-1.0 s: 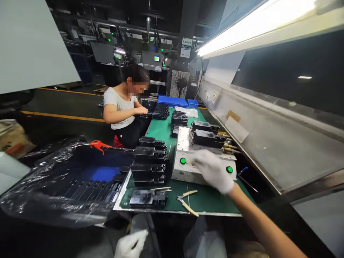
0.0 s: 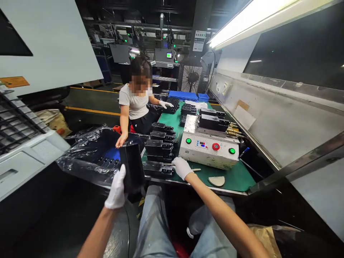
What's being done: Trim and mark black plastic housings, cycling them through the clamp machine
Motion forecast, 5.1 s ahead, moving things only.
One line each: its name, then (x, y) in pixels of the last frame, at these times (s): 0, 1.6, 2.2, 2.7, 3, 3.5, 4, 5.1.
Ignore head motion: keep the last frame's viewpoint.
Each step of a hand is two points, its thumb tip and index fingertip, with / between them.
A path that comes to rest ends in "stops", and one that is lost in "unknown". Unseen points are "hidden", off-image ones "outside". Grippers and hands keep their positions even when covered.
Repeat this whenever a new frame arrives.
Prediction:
black plastic housing: (132, 168) (121, 231) (128, 231) (147, 230) (154, 237) (158, 247) (159, 247) outside
small trimming knife: (169, 165) outside (162, 256) (176, 251) (179, 256) outside outside (180, 220)
left hand: (125, 163)/(132, 160) (103, 241)/(117, 217) (110, 246)/(120, 224) (136, 228)/(152, 218) (144, 227)/(157, 221) (154, 229)/(167, 243) (154, 228)/(167, 233) (159, 244)/(171, 243)
right hand: (173, 166)/(174, 166) outside/(151, 257) (168, 256)/(161, 253) (181, 250)/outside (183, 254)/outside (184, 255)/outside outside (183, 221)/(181, 229)

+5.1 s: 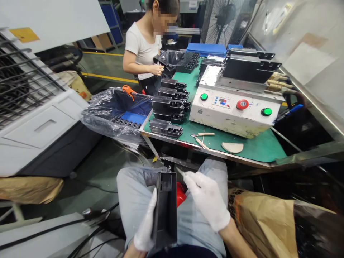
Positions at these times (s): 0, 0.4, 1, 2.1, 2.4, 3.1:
black plastic housing: (166, 209) (164, 204) (162, 198) (167, 208) (167, 207) (167, 198)
small trimming knife: (182, 173) (175, 175) (165, 178) (172, 170) (170, 169) (169, 182)

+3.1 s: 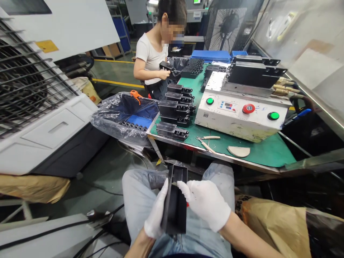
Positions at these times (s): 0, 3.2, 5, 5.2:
black plastic housing: (175, 200) (230, 141) stops
black plastic housing: (172, 132) (163, 165) (181, 186) (180, 186)
small trimming knife: (176, 184) (181, 185) hidden (182, 165)
left hand: (170, 179)/(182, 180) (152, 159)/(164, 157) (175, 175)/(179, 170) (175, 175)/(179, 171)
right hand: (179, 184)/(186, 194) (186, 185)/(188, 190) unknown

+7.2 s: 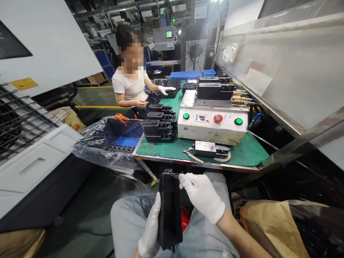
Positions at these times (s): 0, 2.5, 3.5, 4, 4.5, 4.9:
black plastic housing: hidden (162, 183) hidden hidden (175, 225) (177, 225)
small trimming knife: (178, 176) (195, 190) (237, 160) stops
blue marker pen: (256, 119) (256, 119) hidden (177, 177) (163, 182) (158, 181)
right hand: (180, 175)/(183, 191) (201, 191)/(193, 200) unknown

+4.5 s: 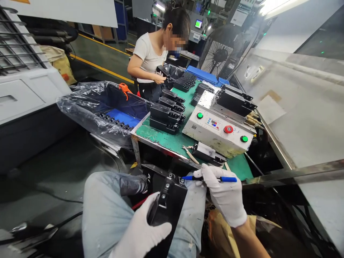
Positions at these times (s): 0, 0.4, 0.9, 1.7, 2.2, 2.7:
black plastic housing: (168, 214) (169, 215) (165, 216) (163, 216) (142, 173) (139, 172)
blue marker pen: (210, 178) (200, 176) (188, 191) (184, 202) (153, 235) (163, 222)
left hand: (169, 222)/(167, 195) (166, 226)/(166, 197) (165, 222)/(165, 195) (167, 213)/(164, 195) (146, 169)/(144, 167) (143, 168)/(141, 166)
right hand: (200, 164)/(196, 175) (189, 164)/(186, 173) (181, 179)/(182, 194) (182, 187)/(179, 199) (153, 226)/(144, 217) (162, 217)/(155, 212)

